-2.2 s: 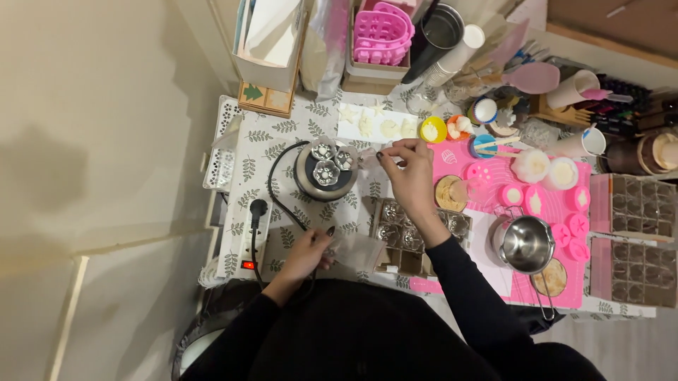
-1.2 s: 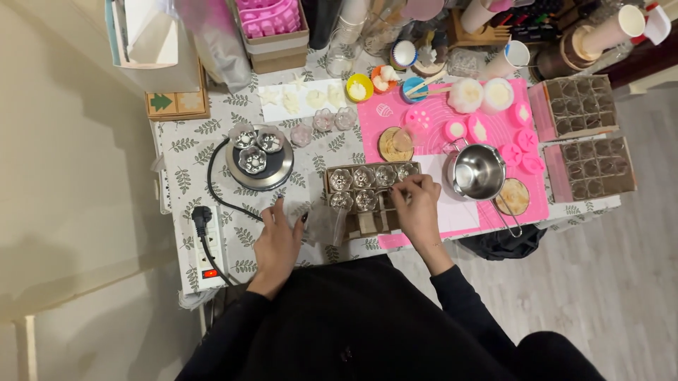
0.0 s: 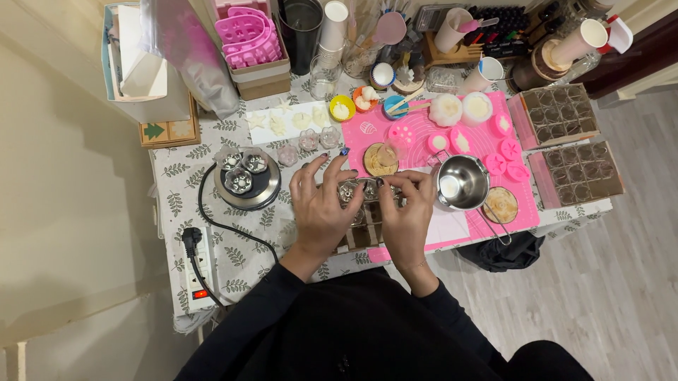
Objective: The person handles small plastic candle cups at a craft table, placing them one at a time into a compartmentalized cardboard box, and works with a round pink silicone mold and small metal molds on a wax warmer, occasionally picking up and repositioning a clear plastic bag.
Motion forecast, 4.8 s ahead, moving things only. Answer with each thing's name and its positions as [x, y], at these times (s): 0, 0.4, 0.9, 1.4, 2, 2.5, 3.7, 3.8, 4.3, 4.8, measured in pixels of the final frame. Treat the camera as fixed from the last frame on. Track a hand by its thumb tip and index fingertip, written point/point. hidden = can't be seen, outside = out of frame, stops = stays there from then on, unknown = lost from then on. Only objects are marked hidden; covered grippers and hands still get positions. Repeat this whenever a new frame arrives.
clear plastic zip bag: hidden hidden [311, 234] [311, 234] [311, 234] [311, 234] [326, 245] [323, 244] [310, 236] [295, 235]
left hand: [359, 184]/[341, 157] [352, 186]/[335, 157] [312, 201]/[272, 171] [216, 232]/[160, 217] [226, 229]/[183, 208] [232, 224]/[187, 202] [264, 221]/[247, 203] [273, 222]/[261, 201] [312, 271]/[301, 216] [311, 252]/[293, 215]
right hand: [383, 186]/[386, 183] [382, 179]/[383, 174] [346, 172]/[344, 168] [264, 146]/[262, 142] [260, 146]/[259, 141] [262, 149]/[261, 144] [337, 234]/[339, 230] [331, 234]/[333, 229] [331, 226]/[336, 216] [315, 231]/[311, 214]

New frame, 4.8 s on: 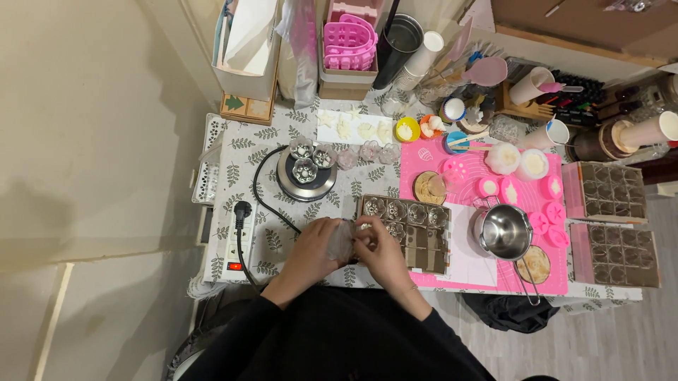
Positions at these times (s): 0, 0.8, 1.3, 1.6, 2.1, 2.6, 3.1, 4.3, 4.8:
clear plastic zip bag: [342, 241] [349, 232] [345, 233] [348, 238] [344, 236] [343, 240] [349, 255] [343, 242] [353, 232]
left hand: [345, 261]/[340, 221] [317, 230]/[336, 224] [319, 225]/[337, 216] [322, 228]/[333, 226] [313, 227]/[317, 239] [316, 231]/[314, 238] [328, 240]/[323, 243] [326, 228]/[334, 249] [331, 218]/[344, 232]
right hand: [357, 242]/[357, 225] [359, 235]/[346, 220] [346, 245]/[335, 231] [343, 252]/[332, 229] [354, 250]/[329, 239] [332, 246]/[326, 243] [343, 262]/[333, 247] [334, 253]/[334, 241] [348, 239]/[345, 231]

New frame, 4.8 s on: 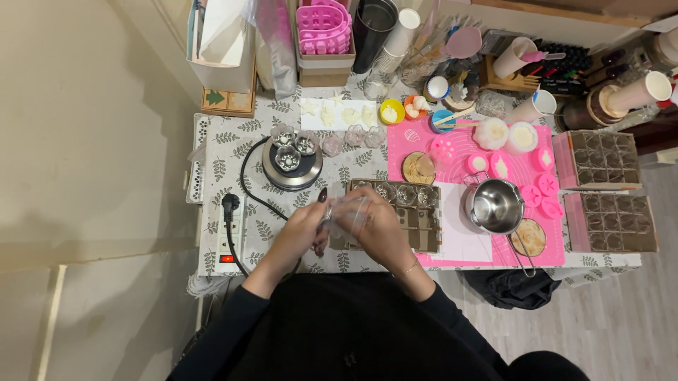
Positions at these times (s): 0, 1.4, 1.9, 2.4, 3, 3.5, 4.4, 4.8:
clear plastic zip bag: [346, 214] [329, 191] [322, 189] stops
left hand: [322, 201]/[337, 214] [319, 203]/[324, 192] [307, 190]/[307, 180] [298, 174]/[288, 159] [239, 167]/[216, 142] [247, 168]/[225, 143] [250, 166]/[226, 141] [247, 165]/[231, 144]
right hand: [339, 218]/[336, 211] [340, 209]/[332, 206] [322, 183]/[312, 170] [307, 156]/[303, 147] [287, 122]/[286, 117] [288, 126]/[287, 119] [286, 124]/[285, 116] [352, 164]/[356, 154]

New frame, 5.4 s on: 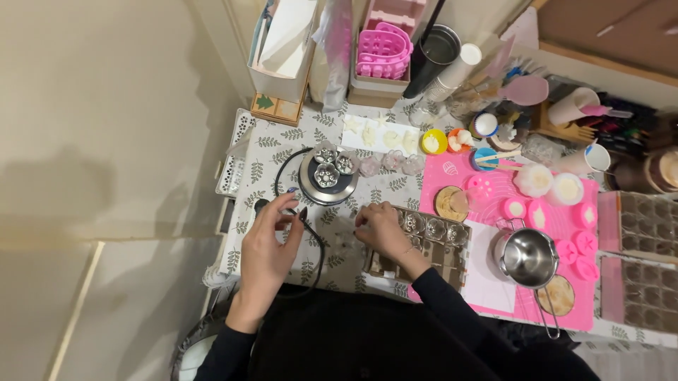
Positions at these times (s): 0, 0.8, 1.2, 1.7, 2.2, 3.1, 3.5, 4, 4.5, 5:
clear plastic zip bag: [354, 233] [352, 250] [357, 229] [354, 237] [360, 250] [378, 245] [396, 253] [445, 248] [486, 241] [491, 230]
left hand: [299, 222]/[289, 194] [343, 269]/[340, 224] [323, 247]/[309, 194] [324, 232]/[333, 223] [335, 244]/[341, 243] [345, 239]/[355, 224] [360, 241]/[367, 223] [408, 226]/[411, 216] [435, 217]/[437, 210] [439, 214]/[439, 210]
right hand: [359, 233]/[360, 225] [371, 248]/[364, 238] [390, 231]/[369, 237] [384, 237]/[363, 241] [371, 274]/[349, 251] [383, 272]/[364, 255] [393, 278]/[375, 260] [424, 279]/[414, 250] [465, 278]/[451, 245] [475, 263]/[461, 232]

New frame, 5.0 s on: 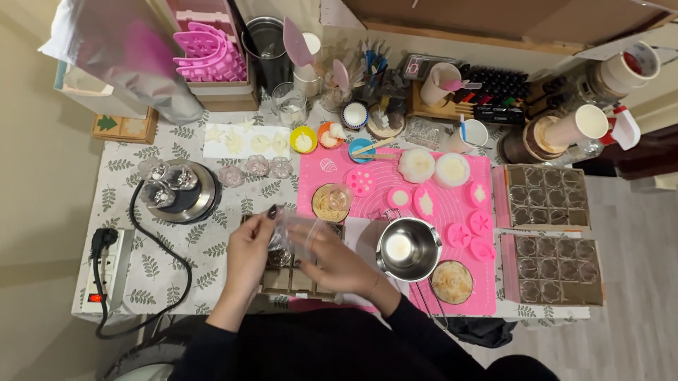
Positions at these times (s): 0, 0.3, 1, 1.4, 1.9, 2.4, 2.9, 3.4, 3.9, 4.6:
clear plastic zip bag: [295, 233] [306, 214] [311, 210] [308, 217] [294, 227] [292, 235] [294, 230] [298, 233] [311, 229] [277, 236]
left hand: [270, 219]/[279, 214] [275, 209]/[282, 205] [281, 207]/[283, 193] [280, 208]/[290, 198] [275, 223]/[282, 215] [272, 231]/[280, 220] [266, 211]/[275, 209] [276, 221]/[280, 210] [279, 218]/[279, 209] [256, 236]/[261, 226]
right hand: [304, 268]/[288, 237] [328, 232]/[315, 207] [341, 225]/[324, 224] [329, 237]/[306, 225] [305, 252]/[307, 245] [295, 269]/[282, 242] [310, 261]/[293, 221] [301, 262]/[287, 216] [309, 256]/[297, 228] [289, 257]/[287, 240]

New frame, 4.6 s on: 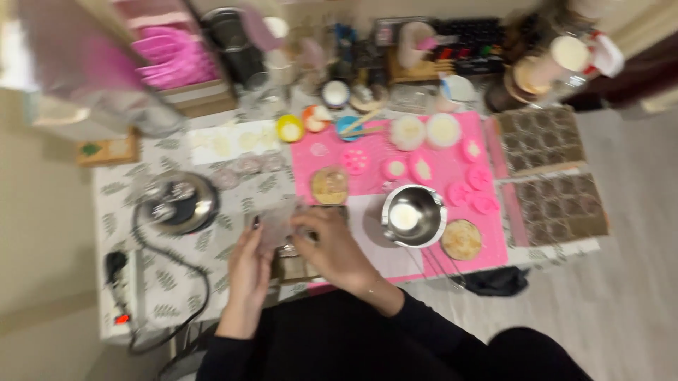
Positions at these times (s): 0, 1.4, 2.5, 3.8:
clear plastic zip bag: [278, 228] [183, 273] [176, 286] [176, 286]
left hand: [257, 232]/[260, 222] [171, 274]/[188, 266] [179, 256]/[198, 243] [60, 273]/[44, 265]
right hand: [293, 245]/[288, 229] [273, 202]/[267, 194] [194, 253]/[192, 245] [136, 203]/[133, 198]

